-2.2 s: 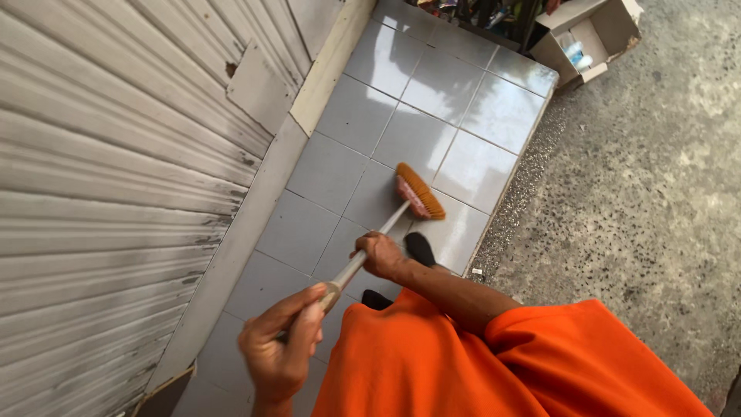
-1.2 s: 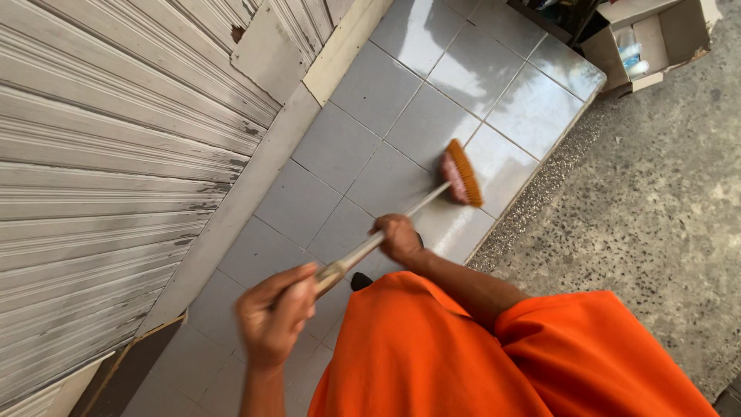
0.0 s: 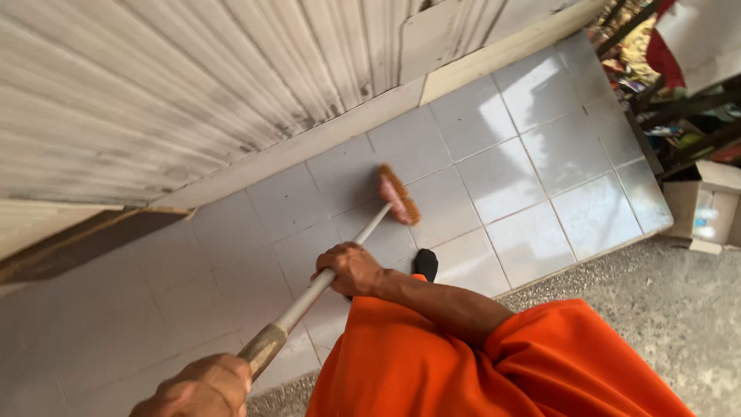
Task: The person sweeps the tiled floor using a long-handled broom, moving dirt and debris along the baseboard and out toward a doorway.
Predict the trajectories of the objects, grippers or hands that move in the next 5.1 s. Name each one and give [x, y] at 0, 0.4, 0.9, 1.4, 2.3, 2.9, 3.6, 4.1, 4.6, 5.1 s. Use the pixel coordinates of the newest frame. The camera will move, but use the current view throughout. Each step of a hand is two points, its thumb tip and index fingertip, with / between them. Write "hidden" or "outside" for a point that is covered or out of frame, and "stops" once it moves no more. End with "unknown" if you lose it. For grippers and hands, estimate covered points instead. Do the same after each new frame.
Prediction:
long-handled broom with orange bristles: [361, 237] [385, 217] [306, 236] [443, 149] [311, 210] [318, 214] [360, 201] [312, 219] [453, 146] [408, 156]
left hand: [231, 410]/[186, 362] [281, 296]/[288, 277] [151, 402]/[123, 367] [366, 209]/[374, 198] [194, 322]/[173, 293] [215, 327]/[205, 305] [240, 306]/[238, 287] [164, 389]/[146, 354] [366, 206]/[371, 192] [311, 225]/[306, 202]
right hand: [319, 283]/[324, 274] [358, 238]/[360, 235] [283, 272]/[284, 269] [421, 177]/[420, 175] [294, 252]/[301, 247] [303, 245]/[313, 243] [339, 232]/[349, 229] [290, 269]/[301, 263] [424, 173]/[424, 175] [381, 196]/[386, 194]

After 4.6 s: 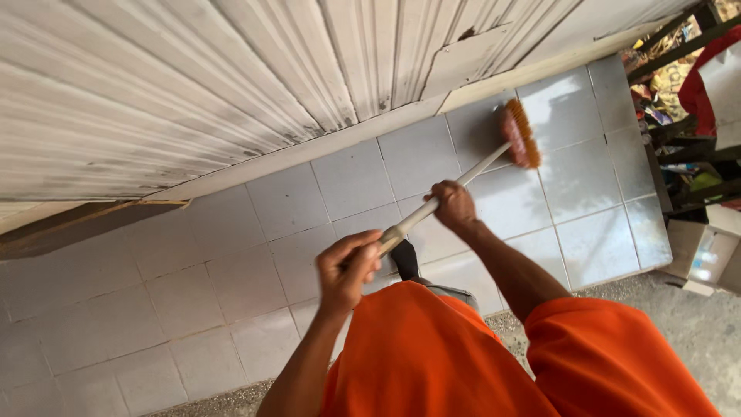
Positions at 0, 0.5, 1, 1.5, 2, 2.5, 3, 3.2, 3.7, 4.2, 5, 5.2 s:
long-handled broom with orange bristles: [464, 180] [417, 189] [400, 211] [390, 216] [488, 181] [375, 232] [381, 238] [354, 263] [489, 252] [395, 293] [526, 288] [508, 294]
left hand: [371, 247]/[377, 233] [315, 282]/[312, 258] [243, 328]/[234, 300] [245, 349]/[215, 307] [403, 234]/[410, 215] [271, 402]/[254, 410] [249, 377]/[261, 351] [211, 400]/[226, 382] [402, 303]/[420, 291] [275, 413]/[297, 389] [462, 355]/[475, 338] [452, 369]/[471, 351]
right hand: [428, 195]/[429, 197] [383, 217]/[389, 215] [365, 236]/[370, 234] [350, 246]/[357, 242] [440, 200]/[449, 202] [321, 263]/[334, 260] [340, 256]/[349, 255] [306, 293]/[317, 289] [439, 251]/[446, 254] [343, 293]/[353, 293] [474, 284]/[480, 284] [458, 288]/[461, 286]

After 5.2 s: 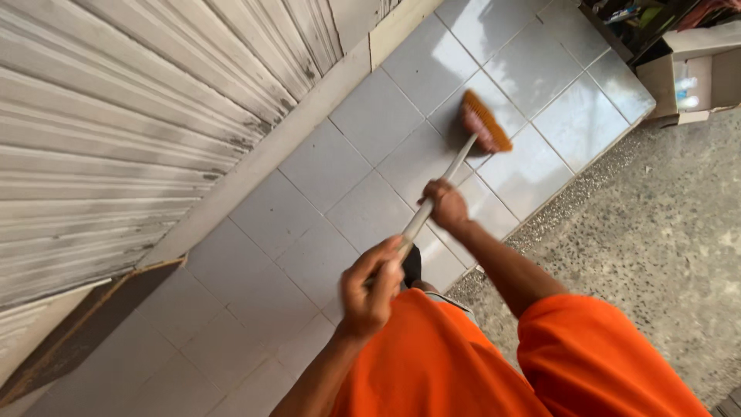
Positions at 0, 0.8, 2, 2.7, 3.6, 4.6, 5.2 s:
long-handled broom with orange bristles: [447, 176] [507, 159] [521, 166] [443, 223] [555, 180] [396, 240] [334, 229]
left hand: [390, 265]/[400, 241] [448, 235]/[467, 225] [454, 226]/[470, 212] [323, 337]/[326, 284] [514, 227]/[528, 217] [284, 377]/[266, 333] [206, 376]/[198, 355]
right hand: [423, 199]/[424, 196] [465, 187]/[461, 186] [469, 190]/[474, 188] [382, 259]/[383, 255] [501, 201]/[505, 196] [339, 271]/[344, 265] [309, 254]/[317, 251]

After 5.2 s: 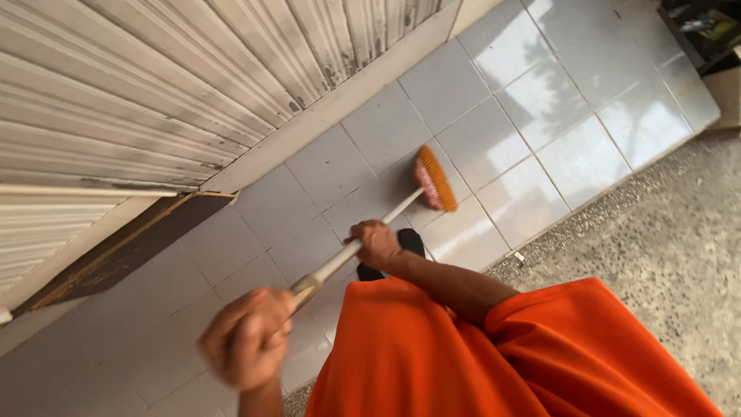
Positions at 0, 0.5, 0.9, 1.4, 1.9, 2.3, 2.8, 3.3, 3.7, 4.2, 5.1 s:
long-handled broom with orange bristles: [388, 219] [377, 208] [363, 208] [397, 164] [366, 179] [337, 202] [305, 223] [287, 242] [269, 267] [302, 241] [401, 201]
left hand: [252, 317]/[255, 292] [240, 377]/[241, 372] [247, 368]/[225, 340] [295, 290]/[289, 272] [285, 325]/[280, 309] [233, 407]/[220, 394] [202, 385]/[191, 371] outside outside [172, 385]/[162, 373] [305, 293]/[306, 279]
right hand: [347, 242]/[355, 242] [342, 249]/[354, 245] [340, 246]/[342, 245] [370, 207]/[382, 205] [357, 222]/[363, 219] [324, 250]/[332, 244] [309, 254]/[314, 251] [293, 271]/[302, 270] [279, 292]/[288, 289] [304, 264]/[313, 261] [389, 220]/[387, 221]

